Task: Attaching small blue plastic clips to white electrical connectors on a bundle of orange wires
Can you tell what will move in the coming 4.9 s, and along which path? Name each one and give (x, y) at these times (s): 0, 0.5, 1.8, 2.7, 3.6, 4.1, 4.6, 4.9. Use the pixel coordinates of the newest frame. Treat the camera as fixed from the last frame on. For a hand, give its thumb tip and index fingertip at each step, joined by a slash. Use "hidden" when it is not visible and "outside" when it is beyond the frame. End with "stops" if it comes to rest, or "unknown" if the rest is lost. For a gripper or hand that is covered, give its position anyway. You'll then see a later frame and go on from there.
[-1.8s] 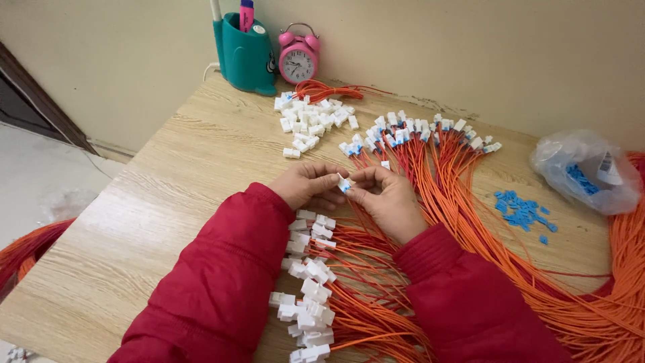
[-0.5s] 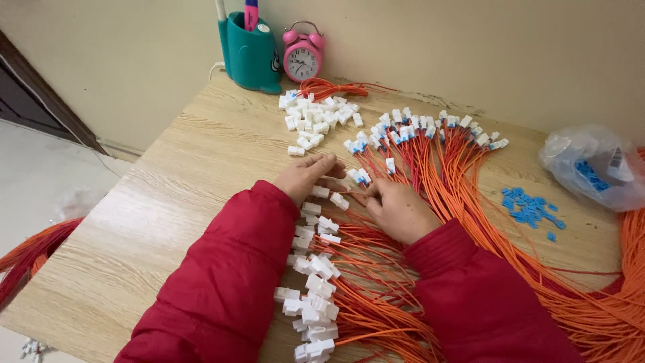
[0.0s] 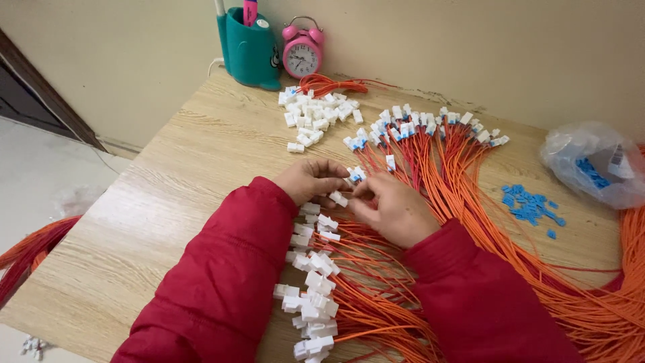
white connector with orange wires: (339, 199) hidden (355, 184) (347, 184) (345, 183) (346, 183) (354, 176) (359, 179)
right hand: (355, 206)/(356, 196) (364, 198)/(365, 195) (548, 232)/(552, 234) (353, 210)/(365, 207) (356, 198)/(352, 193) (356, 190)/(354, 176) (363, 184)/(364, 169) (396, 170)/(395, 165)

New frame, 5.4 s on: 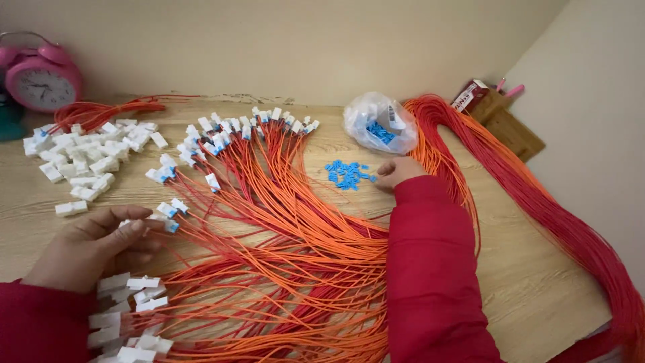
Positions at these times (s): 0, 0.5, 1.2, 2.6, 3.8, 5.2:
white connector with orange wires: (127, 225) (129, 227) (160, 226) (150, 221) (154, 229) (161, 223)
left hand: (142, 225)/(147, 217) (144, 227)/(153, 216) (148, 217)/(163, 215) (149, 225)/(153, 206) (150, 225)/(150, 215) (140, 215)/(148, 207)
right hand: (375, 183)/(379, 175) (374, 178)/(381, 179) (168, 234)/(161, 213) (169, 236)/(174, 217) (160, 235)/(154, 224) (174, 240)/(177, 233)

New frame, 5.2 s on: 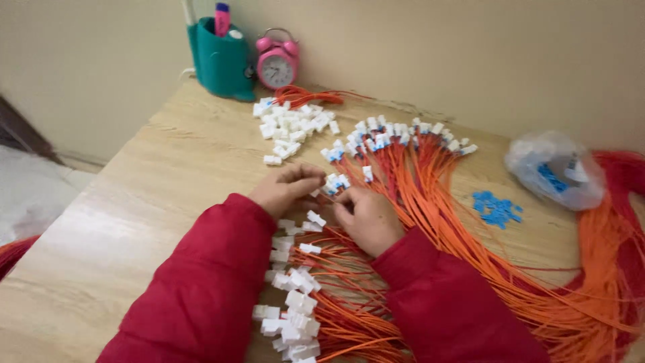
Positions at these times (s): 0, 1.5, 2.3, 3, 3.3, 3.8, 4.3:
right hand: (336, 207)/(338, 203) (526, 205)/(527, 213) (335, 201)/(331, 188) (325, 204)/(332, 191) (322, 204)/(335, 194) (327, 199)/(331, 192) (328, 195)/(334, 192)

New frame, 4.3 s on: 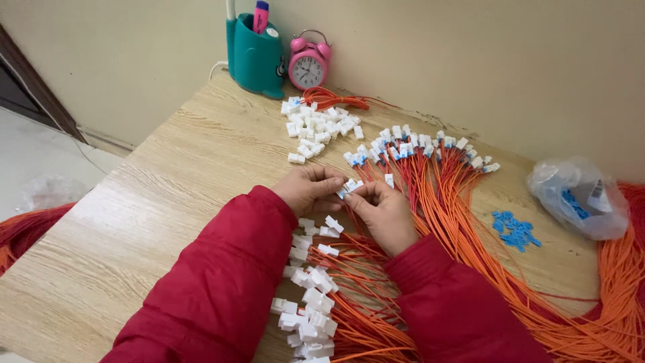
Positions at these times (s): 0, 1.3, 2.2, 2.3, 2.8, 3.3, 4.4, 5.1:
white connector with orange wires: (334, 224) (354, 200) (343, 205) (342, 205) (342, 206) (352, 206) stops
small blue plastic clip: (345, 197) hidden (353, 208) (353, 208) (353, 208) hidden hidden hidden
left hand: (343, 183)/(344, 181) (348, 200)/(348, 193) (337, 198)/(347, 195) (337, 198)/(347, 195) (338, 199)/(348, 197) (348, 199)/(350, 197) (351, 197)/(351, 196) (351, 195)/(351, 193)
right hand: (346, 196)/(352, 194) (366, 214)/(362, 208) (536, 246)/(542, 242) (537, 246)/(543, 246) (536, 244)/(551, 259) (535, 201)/(542, 201) (361, 220)/(363, 200) (358, 216)/(362, 207)

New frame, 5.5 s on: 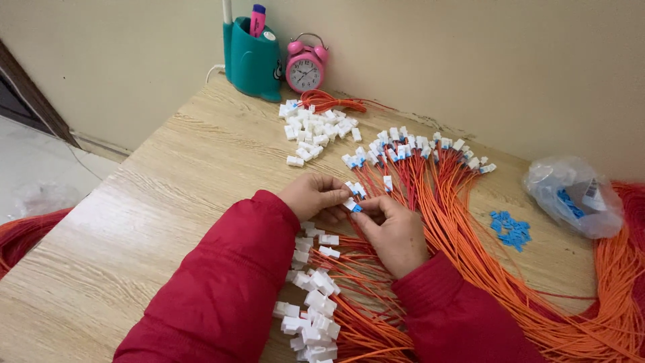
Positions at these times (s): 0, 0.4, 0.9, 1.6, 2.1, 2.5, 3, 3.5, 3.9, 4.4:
white connector with orange wires: (329, 239) (329, 239) (329, 239) (329, 239) (330, 239) (350, 207) (342, 208) stops
right hand: (357, 216)/(358, 206) (352, 215)/(356, 205) (354, 211)/(358, 205) (354, 217)/(350, 206) (350, 241)/(347, 236) (358, 219)/(358, 215) (531, 202)/(530, 194) (496, 230)/(504, 221) (497, 227)/(499, 224) (512, 219)/(513, 222)

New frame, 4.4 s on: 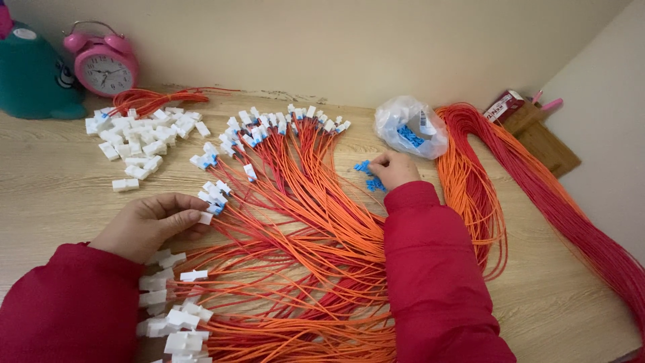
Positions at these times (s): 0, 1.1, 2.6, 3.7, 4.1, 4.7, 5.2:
small blue plastic clip: (367, 165) hidden (207, 225) (207, 224) (205, 222) (212, 217) (210, 214)
left hand: (196, 216)/(204, 211) (201, 218)/(206, 210) (204, 211)/(208, 207) (203, 212)/(205, 210) (202, 212)/(205, 209) (206, 210)/(206, 201) (186, 191)/(195, 193)
right hand: (371, 167)/(373, 169) (379, 151)/(378, 141) (211, 232)/(213, 216) (214, 224)/(211, 215) (211, 223)/(214, 214) (199, 253)/(192, 248) (213, 242)/(211, 238)

